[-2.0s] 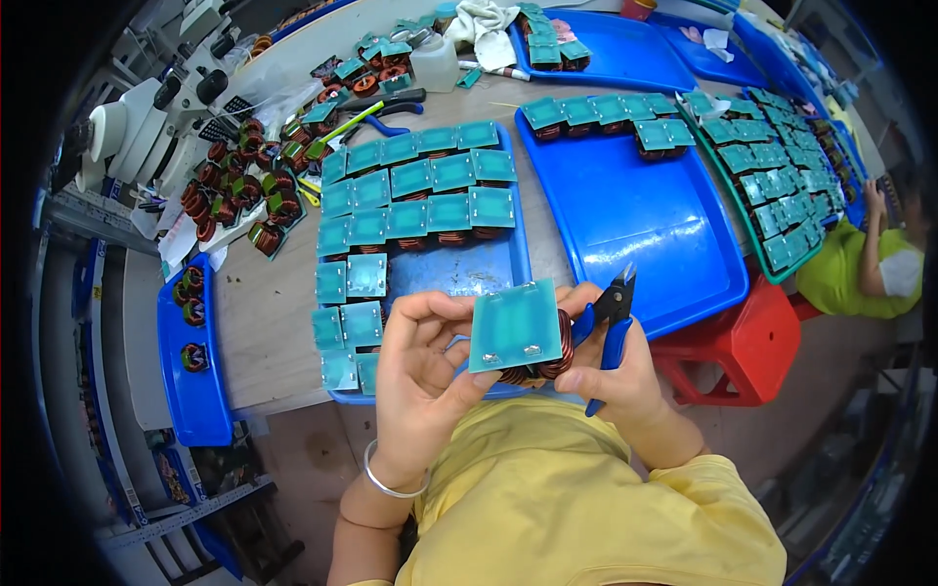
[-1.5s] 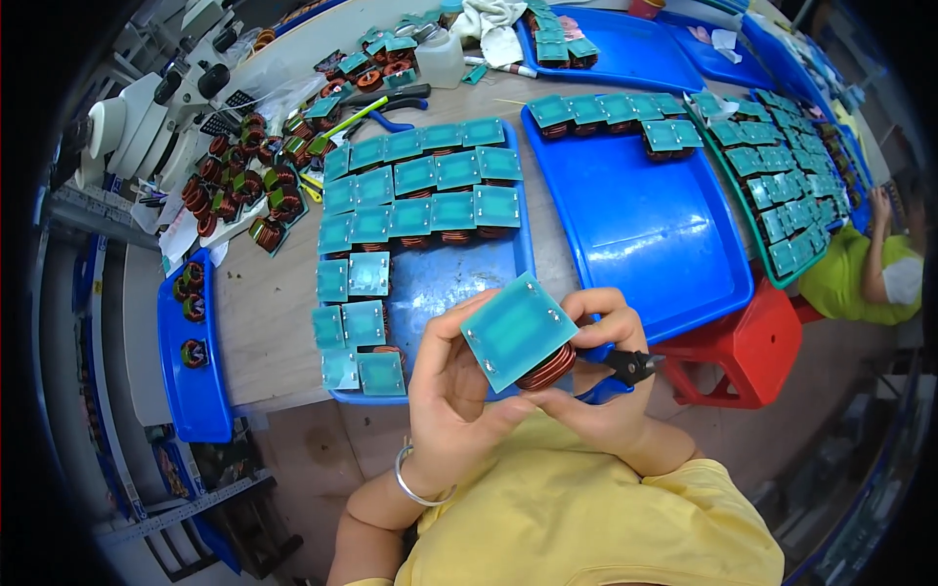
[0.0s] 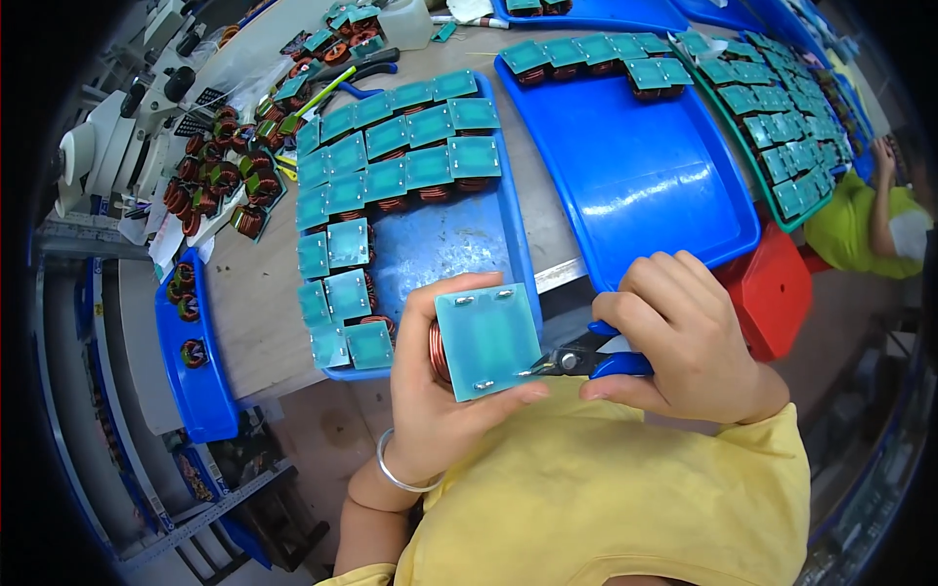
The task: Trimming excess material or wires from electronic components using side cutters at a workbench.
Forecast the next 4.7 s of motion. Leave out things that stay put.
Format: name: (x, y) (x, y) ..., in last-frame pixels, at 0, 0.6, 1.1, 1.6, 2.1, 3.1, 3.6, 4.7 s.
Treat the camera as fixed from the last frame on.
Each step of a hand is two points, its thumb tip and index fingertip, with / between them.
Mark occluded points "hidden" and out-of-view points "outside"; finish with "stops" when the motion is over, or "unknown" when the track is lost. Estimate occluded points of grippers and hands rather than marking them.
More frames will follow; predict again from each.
blue-handled side cutters: (589, 356) (610, 376) (638, 386) (648, 384) (638, 399) (652, 363) (652, 370) (646, 374)
copper coil on green board: (485, 341) (516, 366) (602, 368) (613, 362) (616, 375) (621, 388) (623, 405) (626, 400)
left hand: (550, 394)/(481, 280) (571, 406)/(516, 296) (620, 403)/(604, 323) (627, 401)/(611, 330) (627, 415)/(615, 333) (631, 433)/(614, 345) (627, 448)/(625, 357) (627, 439)/(635, 357)
right hand: (581, 393)/(608, 318) (597, 415)/(628, 334) (618, 414)/(651, 358) (628, 414)/(655, 367) (620, 431)/(655, 378) (635, 388)/(664, 349) (633, 398)/(670, 354) (624, 406)/(663, 359)

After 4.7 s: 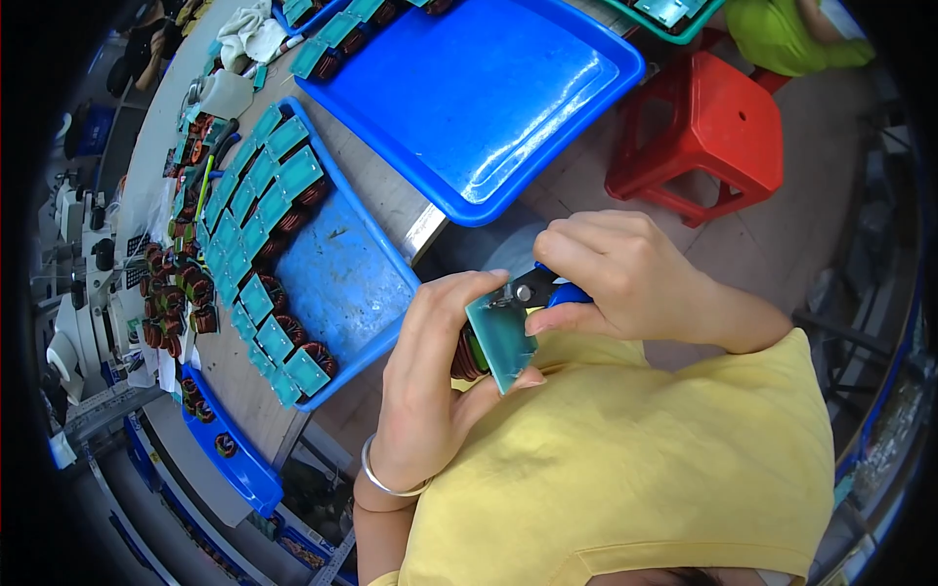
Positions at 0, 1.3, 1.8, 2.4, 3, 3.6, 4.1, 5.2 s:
blue-handled side cutters: (541, 290) (393, 23) (360, 72) (330, 220) (356, 196) (386, 202) (408, 294) (474, 273)
copper coil on green board: (494, 340) (400, 27) (390, 16) stops
copper coil on green board: (308, 371) (308, 371) (308, 364) (302, 322) (325, 306) (316, 294) (324, 319) (401, 347)
left hand: (546, 378)/(496, 282) (344, 398)/(294, 360) (341, 381)/(290, 354) (259, 360)/(312, 268) (330, 326)/(345, 264) (287, 336)/(340, 244) (391, 337)/(329, 265) (482, 382)/(395, 282)
right hand: (530, 339)/(555, 264) (420, 32)/(383, 12) (378, 100)/(358, 81) (338, 346)/(322, 254) (345, 329)/(337, 229) (387, 244)/(365, 184) (418, 344)/(407, 242) (475, 320)/(479, 231)

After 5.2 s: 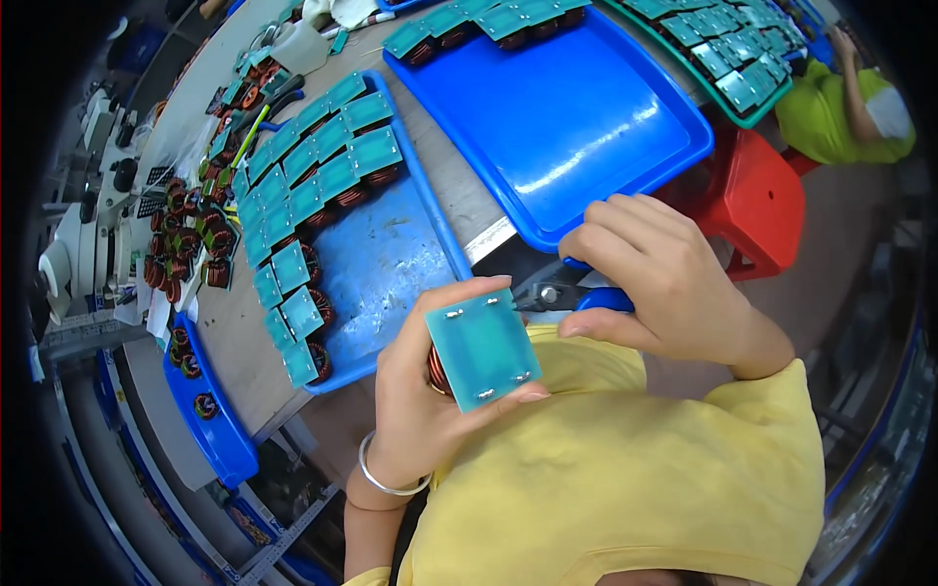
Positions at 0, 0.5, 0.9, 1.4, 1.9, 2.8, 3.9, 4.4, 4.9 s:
blue-handled side cutters: (569, 296) (565, 306) (561, 296) (513, 288) (504, 304) (578, 292) (480, 40) (416, 231) (487, 207)
copper coil on green board: (482, 350) (495, 370) (494, 356) (466, 343) (463, 350) (408, 320) (490, 42) (455, 38) (455, 38)
copper coil on green board: (303, 312) (303, 312) (303, 312) (303, 312) (303, 312) (303, 312) (303, 312) (349, 304) (397, 258)
left hand: (554, 395)/(480, 286) (556, 399)/(502, 298) (564, 409)/(497, 291) (513, 397)/(479, 293) (525, 379)/(464, 280) (407, 354)/(459, 278) (338, 345)/(291, 314) (380, 342)/(323, 286) (390, 317)/(336, 247)
right hand: (559, 339)/(580, 259) (561, 347)/(589, 268) (557, 339)/(585, 269) (516, 348)/(517, 261) (504, 352)/(527, 268) (595, 328)/(590, 269) (499, 46)/(470, 17) (408, 250)/(406, 251) (435, 295)/(434, 228)

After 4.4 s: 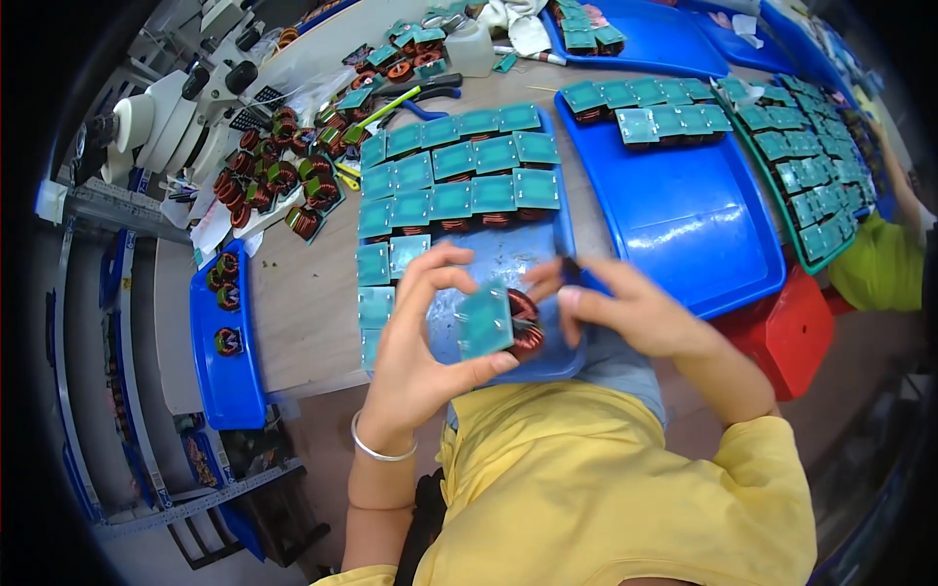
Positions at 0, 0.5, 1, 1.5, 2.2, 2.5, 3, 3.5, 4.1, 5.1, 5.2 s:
blue-handled side cutters: (570, 281) (644, 289) (673, 332) (679, 291) (660, 311) (654, 318) (663, 326) (677, 320) (668, 323) (651, 341) (651, 346)
copper coil on green board: (495, 322) (567, 302) (544, 295) (551, 325) (558, 309) (554, 328) (562, 337) (569, 326) (572, 333) (561, 342) (562, 345)
left hand: (511, 365)/(470, 295) (549, 349)/(503, 268) (548, 330)/(534, 256) (511, 331)/(565, 266) (550, 335)/(534, 268) (583, 375)/(524, 293) (597, 395)/(523, 299) (578, 363)/(547, 288) (542, 352)/(573, 287) (477, 341)/(593, 307) (480, 342)/(598, 310)
right hand: (563, 296)/(549, 294) (588, 343)/(589, 286) (610, 356)/(624, 293) (673, 315)/(659, 271) (636, 353)/(618, 283) (619, 378)/(585, 305) (624, 385)/(589, 312) (639, 378)/(597, 309) (631, 362)/(609, 297) (613, 380)/(595, 315) (614, 382)/(595, 318)

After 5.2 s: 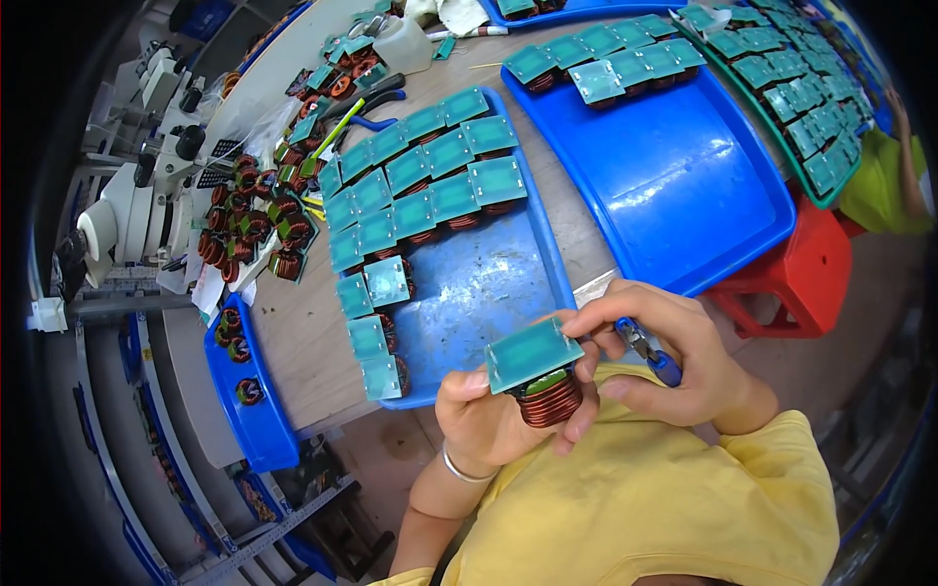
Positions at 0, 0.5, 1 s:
blue-handled side cutters: (643, 346) (647, 350) (657, 372)
copper coil on green board: (536, 366) (531, 365) (497, 384)
left hand: (452, 375)/(579, 311) (444, 366)/(584, 307) (446, 348)/(539, 356)
right hand: (607, 390)/(574, 325) (603, 396)/(571, 327) (605, 431)/(561, 351)

